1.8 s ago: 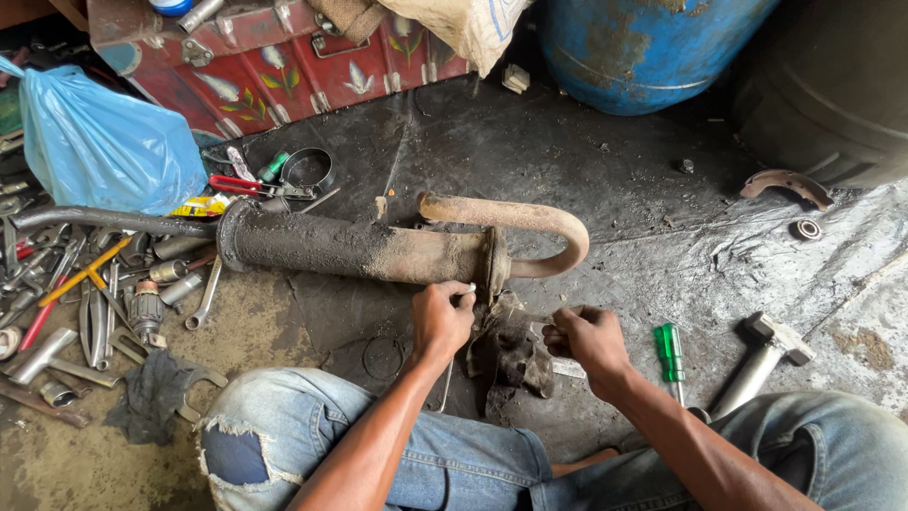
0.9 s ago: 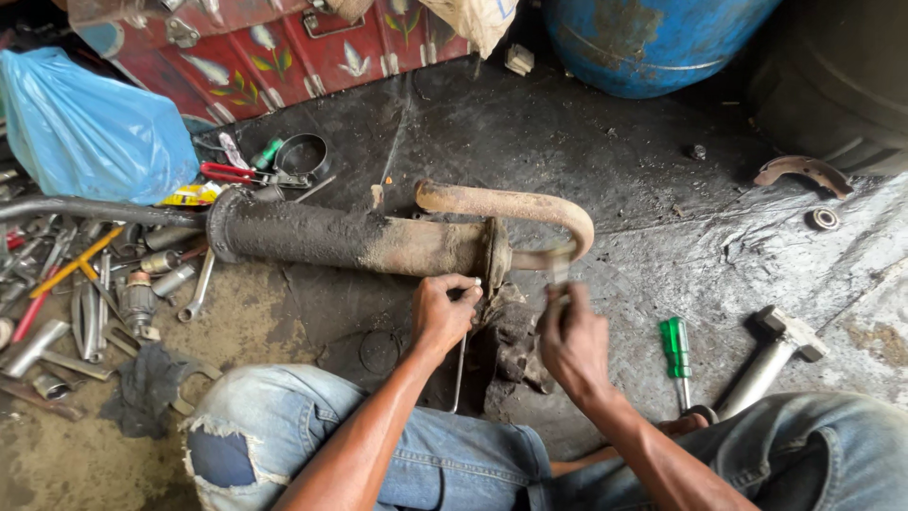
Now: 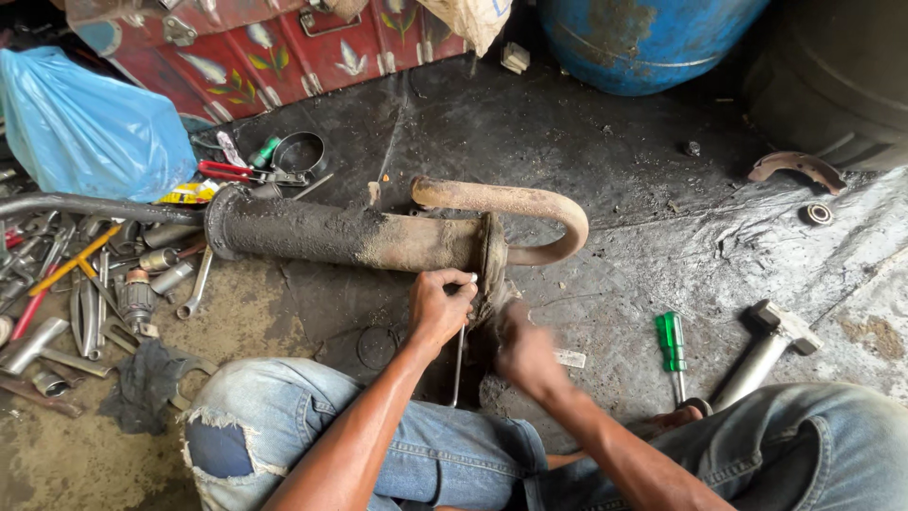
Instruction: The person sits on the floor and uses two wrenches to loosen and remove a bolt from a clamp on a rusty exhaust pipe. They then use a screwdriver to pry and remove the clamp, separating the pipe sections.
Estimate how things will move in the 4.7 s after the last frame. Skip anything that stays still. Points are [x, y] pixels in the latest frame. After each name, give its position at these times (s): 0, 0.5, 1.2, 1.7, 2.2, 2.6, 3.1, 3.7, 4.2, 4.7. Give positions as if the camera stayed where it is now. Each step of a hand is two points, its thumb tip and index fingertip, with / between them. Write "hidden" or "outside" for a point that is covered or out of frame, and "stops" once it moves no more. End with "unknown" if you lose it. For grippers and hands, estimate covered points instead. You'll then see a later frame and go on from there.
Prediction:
long offset ring wrench: [461, 341] [464, 342] [462, 341] [442, 333] [432, 327] [436, 330] [436, 333] stops
small open-end wrench: [508, 321] [498, 316] [515, 308] [510, 307] [577, 270] [498, 311] [514, 308] [523, 297] [514, 301] [490, 314]
left hand: [474, 285]/[474, 278] [475, 286]/[475, 278] [472, 292]/[474, 279] [452, 279]/[457, 279] [450, 276]/[447, 277] [458, 277]/[453, 274] [457, 278]/[453, 277] [459, 283]/[456, 281] stops
right hand: [514, 342]/[505, 317] [507, 343]/[496, 307] [525, 298]/[517, 295] [501, 308]/[491, 316] [567, 283]/[547, 292] [491, 331]/[496, 350] [506, 324]/[493, 323] [526, 298]/[515, 305] [515, 314]/[519, 308] [496, 324]/[482, 307]

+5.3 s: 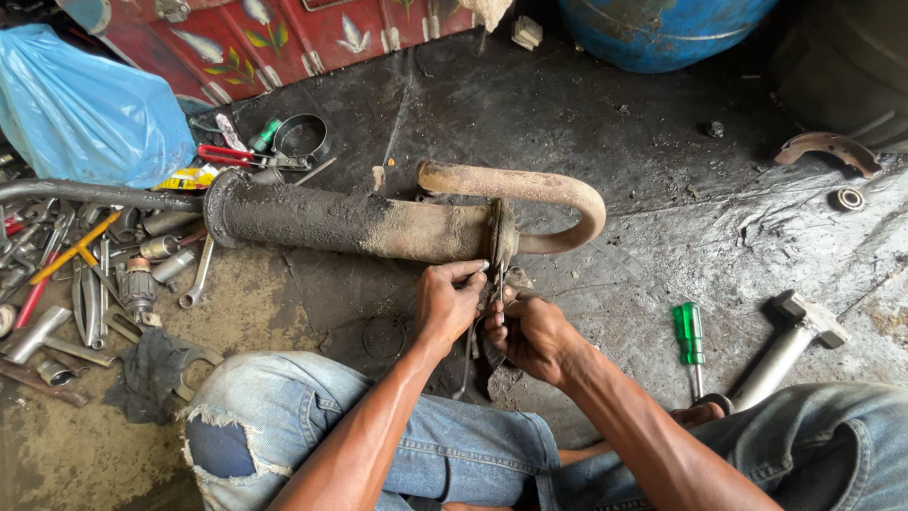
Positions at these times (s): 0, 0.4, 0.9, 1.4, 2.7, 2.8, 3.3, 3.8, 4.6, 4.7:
long offset ring wrench: [471, 334] [474, 335] [477, 336] [484, 338] [482, 341] [483, 340] [484, 342] [484, 340] [494, 324] [495, 314]
small open-end wrench: [501, 298] [498, 301] [499, 300] [504, 291] [521, 268] [519, 268] [515, 264] [501, 284] [511, 287] [512, 286]
left hand: [483, 276]/[484, 264] [483, 279]/[484, 264] [488, 278]/[491, 262] [490, 278]/[493, 266] [490, 276]/[497, 266] [492, 276]/[499, 267] [492, 270]/[497, 267] [486, 286]/[493, 273] [492, 264]/[499, 264] [493, 258]/[499, 263]
right hand: [499, 302]/[498, 300] [497, 308]/[491, 305] [499, 312]/[491, 310] [504, 292]/[498, 300] [530, 265]/[531, 284] [530, 266]/[528, 281] [526, 261]/[523, 274] [515, 277]/[520, 281] [503, 284]/[514, 293] [495, 285]/[514, 302]

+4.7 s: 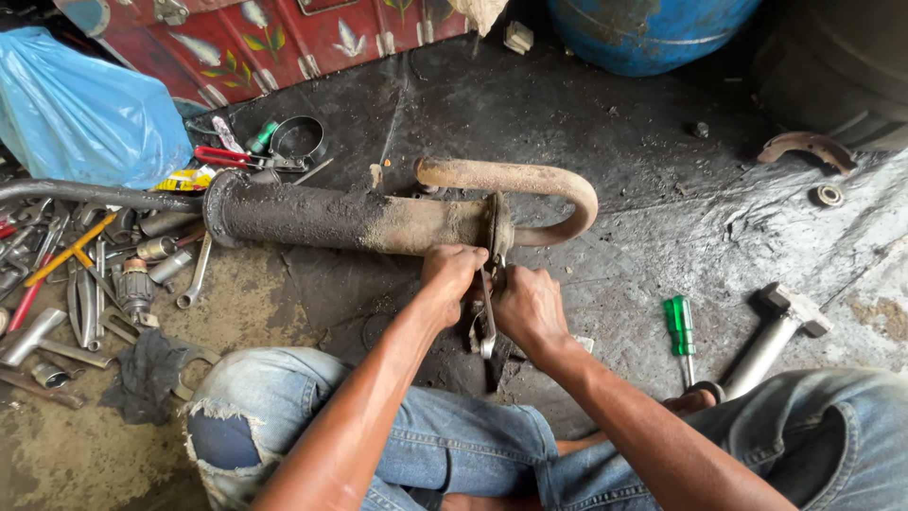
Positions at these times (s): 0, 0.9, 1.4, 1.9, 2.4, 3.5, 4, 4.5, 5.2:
long offset ring wrench: [487, 308] [484, 302] [482, 307] [470, 271] [473, 322] [477, 323] [459, 297] [479, 318] [471, 318]
right hand: [485, 279]/[504, 295] [505, 271]/[511, 270] [497, 269]/[505, 276] [493, 278]/[496, 280] [515, 274]/[501, 278] [498, 264]/[495, 282] [501, 265]/[495, 289] [499, 264]/[488, 287] [504, 273]/[501, 277]

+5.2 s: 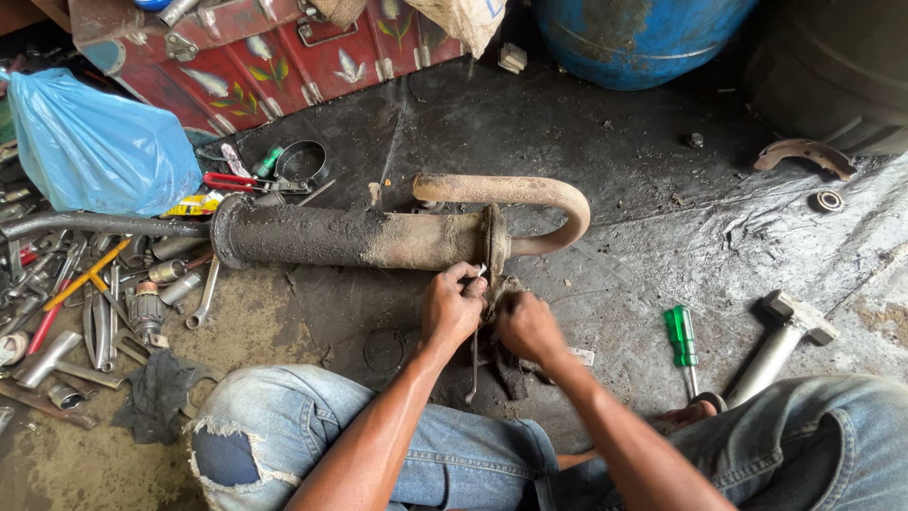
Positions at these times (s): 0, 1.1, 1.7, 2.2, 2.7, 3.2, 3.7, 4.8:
small open-end wrench: [499, 299] [559, 273] [555, 270] [558, 269] [556, 265] [552, 268] [546, 277] [498, 289]
right hand: [508, 290]/[504, 294] [562, 268]/[541, 276] [551, 260]/[542, 286] [559, 252]/[541, 283] [555, 260]/[541, 282] [549, 258]/[541, 282] [536, 278]/[522, 289] [497, 294]/[494, 279]

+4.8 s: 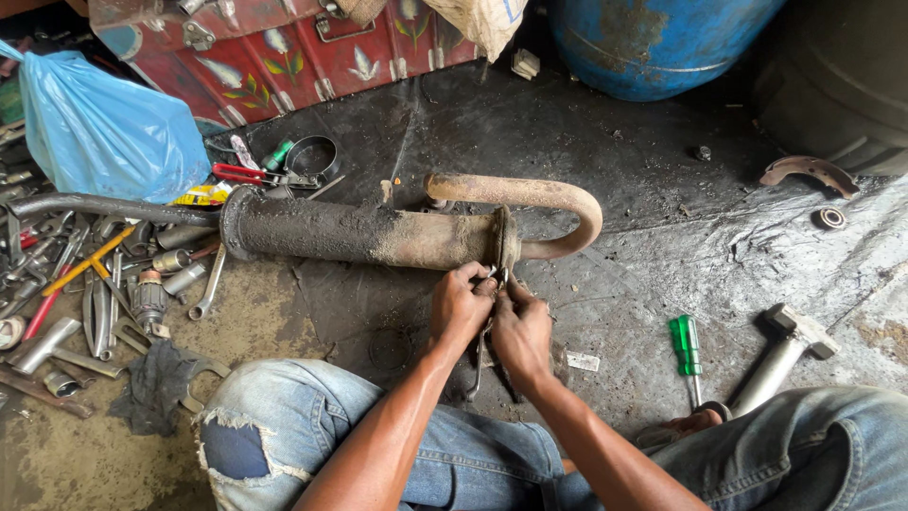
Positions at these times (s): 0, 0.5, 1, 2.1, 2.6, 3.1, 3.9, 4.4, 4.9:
long offset ring wrench: [481, 335] [488, 334] [490, 339] [452, 314] [466, 331] [475, 333] [453, 323] [458, 322] [481, 331]
small open-end wrench: [505, 288] [509, 283] [507, 284] [505, 286] [517, 292] [518, 291] [506, 305] [525, 280] [505, 290]
left hand: [494, 281]/[491, 279] [491, 282]/[494, 273] [492, 274]/[497, 277] [461, 266]/[466, 258] [479, 286]/[481, 274] [485, 289]/[491, 277] [456, 259]/[461, 269] [484, 271]/[489, 271] [485, 265]/[488, 268]
right hand: [504, 293]/[501, 278] [515, 285]/[516, 279] [509, 281]/[506, 284] [505, 286]/[502, 294] [516, 271]/[503, 273] [519, 271]/[505, 274] [500, 294]/[500, 296] [521, 262]/[509, 265] [502, 286]/[497, 289]

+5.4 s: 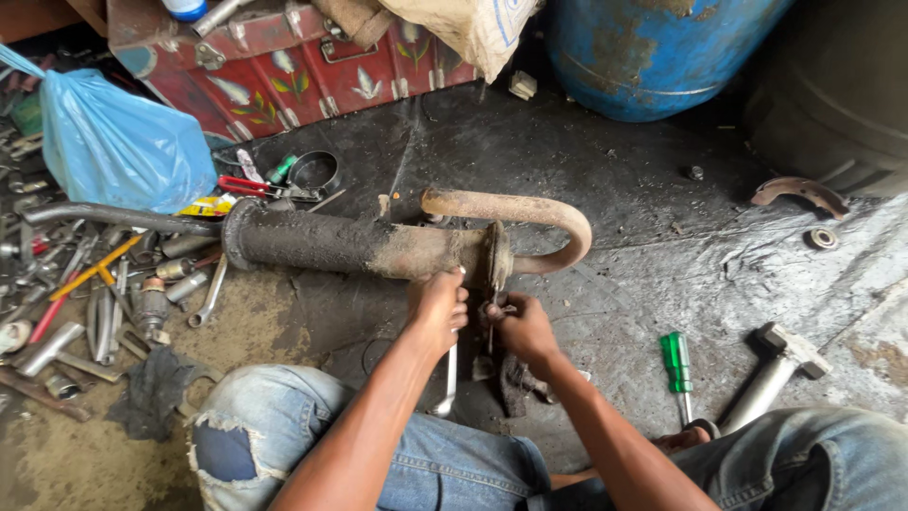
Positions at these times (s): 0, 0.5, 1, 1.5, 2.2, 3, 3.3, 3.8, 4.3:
long offset ring wrench: [454, 343] [452, 336] [465, 345] [477, 341] [456, 344] [481, 302] [454, 323] [453, 340] [457, 343]
small open-end wrench: [492, 317] [521, 296] [513, 289] [500, 300] [516, 295] [501, 310] [513, 301] [510, 300] [505, 299]
left hand: [458, 275]/[455, 281] [473, 290]/[478, 287] [476, 293]/[482, 291] [484, 278]/[485, 284] [473, 287]/[476, 294] [487, 230]/[489, 232] [477, 282]/[478, 290] stops
right hand: [488, 304]/[494, 301] [514, 275]/[503, 284] [513, 276]/[513, 282] [501, 295]/[499, 304] [513, 278]/[507, 292] [499, 316]/[504, 321] [513, 290]/[504, 313] [510, 296]/[498, 309] [507, 293]/[499, 299]

